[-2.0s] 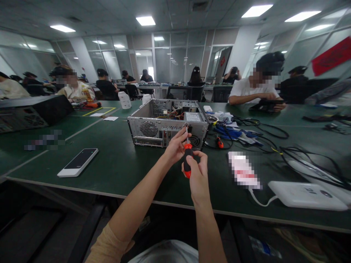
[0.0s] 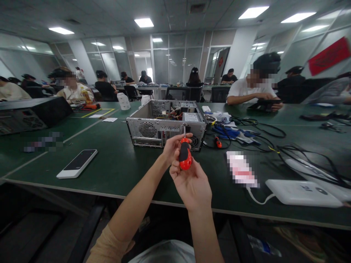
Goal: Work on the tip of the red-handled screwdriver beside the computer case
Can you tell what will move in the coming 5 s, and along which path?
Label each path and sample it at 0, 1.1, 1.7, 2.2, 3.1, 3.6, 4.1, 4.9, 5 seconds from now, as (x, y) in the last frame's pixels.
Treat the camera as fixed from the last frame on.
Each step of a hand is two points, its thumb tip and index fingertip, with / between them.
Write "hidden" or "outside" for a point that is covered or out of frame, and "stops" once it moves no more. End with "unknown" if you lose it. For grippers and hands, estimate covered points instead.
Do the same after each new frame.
right hand: (189, 156)/(185, 153) (194, 158)/(189, 150) (199, 154)/(190, 155) (191, 156)/(185, 149) (186, 156)/(182, 147) (191, 151)/(186, 149) (189, 152)/(184, 145) (185, 154)/(181, 148) (182, 155)/(179, 146)

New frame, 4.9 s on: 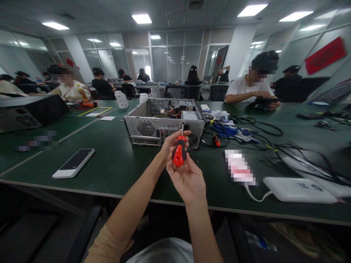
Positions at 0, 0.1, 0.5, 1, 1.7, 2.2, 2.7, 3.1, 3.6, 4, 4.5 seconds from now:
red and black screwdriver: (180, 150) (178, 150) (186, 151) (189, 150) (188, 152) (182, 152) (183, 152) (184, 151) (183, 151) (186, 150) (182, 149)
right hand: (184, 153)/(180, 146) (181, 154)/(178, 145) (193, 152)/(182, 154) (195, 154)/(188, 144) (195, 153)/(187, 155) (187, 155)/(181, 156) (187, 155)/(181, 153) (189, 155)/(182, 151) (191, 158)/(180, 149) (190, 159)/(185, 150) (186, 158)/(181, 149)

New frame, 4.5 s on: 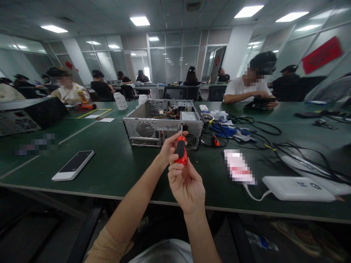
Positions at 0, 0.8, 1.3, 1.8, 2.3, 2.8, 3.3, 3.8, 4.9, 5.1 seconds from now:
red and black screwdriver: (181, 150) (178, 154) (178, 154) (179, 154) (180, 155) (177, 153) (181, 151) (185, 153) (190, 152) (189, 153)
left hand: (181, 132)/(186, 133) (183, 131)/(187, 133) (182, 129)/(188, 132) (184, 130)/(187, 133) (184, 129)/(185, 136) (182, 128)/(183, 135) (182, 128)/(184, 137) (183, 132)/(190, 139) (185, 134)/(193, 141) (185, 135)/(191, 142)
right hand: (185, 159)/(180, 149) (182, 155)/(175, 155) (181, 157)/(178, 154) (188, 157)/(180, 156) (179, 158)/(182, 154) (186, 158)/(178, 154) (187, 150)/(181, 148) (189, 148)/(185, 154) (198, 151)/(190, 149) (199, 151)/(189, 150)

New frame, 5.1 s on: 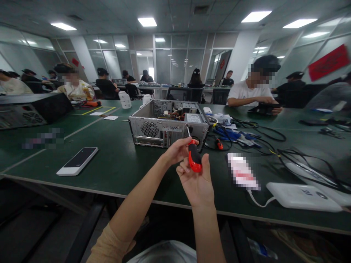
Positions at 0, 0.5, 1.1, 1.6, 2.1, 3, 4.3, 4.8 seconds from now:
red and black screwdriver: (194, 155) (193, 155) (190, 153) stops
left hand: (190, 137)/(196, 144) (189, 137)/(197, 141) (187, 135)/(194, 142) (185, 134)/(192, 139) (186, 132)/(190, 142) (185, 132)/(193, 140) (184, 132)/(192, 140) (187, 135)/(192, 137)
right hand: (204, 153)/(194, 152) (200, 161)/(197, 156) (199, 154)/(193, 154) (193, 160)/(188, 152) (198, 156)/(195, 151) (197, 155)/(191, 154) (195, 155)/(187, 155) (196, 158)/(184, 153)

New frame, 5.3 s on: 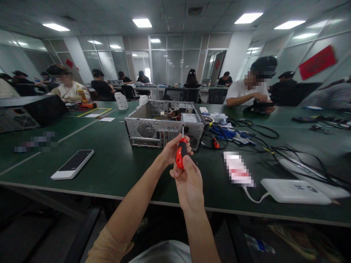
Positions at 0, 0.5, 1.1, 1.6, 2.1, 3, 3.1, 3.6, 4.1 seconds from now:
red and black screwdriver: (182, 153) (185, 152) (184, 153) (183, 153) (183, 151) (187, 155) (186, 155) (189, 157) (190, 157)
left hand: (182, 131)/(186, 140) (184, 135)/(185, 140) (183, 135)/(186, 140) (181, 136)/(188, 138) (183, 134)/(187, 142) (184, 138)/(191, 143) (184, 137)/(190, 144) (189, 137)/(191, 147) (189, 137)/(191, 148)
right hand: (186, 156)/(182, 158) (193, 158)/(182, 157) (191, 155)/(189, 150) (187, 156)/(187, 148) (178, 155)/(179, 145) (195, 154)/(190, 146) (193, 153)/(190, 147) (192, 155)/(193, 150) (193, 156)/(193, 150)

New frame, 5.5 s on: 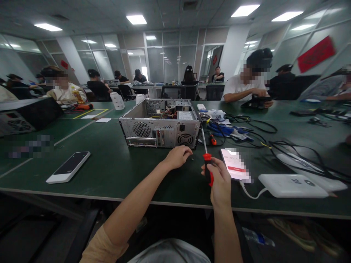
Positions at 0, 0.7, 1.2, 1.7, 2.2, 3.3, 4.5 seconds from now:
red and black screwdriver: (208, 164) (205, 165) (198, 165) (198, 165) (197, 165) (173, 175) (178, 171)
left hand: (191, 153)/(193, 156) (193, 159)/(196, 158) (182, 139)/(185, 138) (180, 136)/(182, 134) (180, 136)/(182, 135) (178, 154)/(179, 154) (181, 153)/(178, 150)
right hand: (207, 163)/(209, 159) (203, 165)/(205, 161) (196, 166)/(197, 162) (197, 166)/(197, 162) (195, 166)/(196, 162) (169, 180)/(175, 162) (174, 175)/(180, 172)

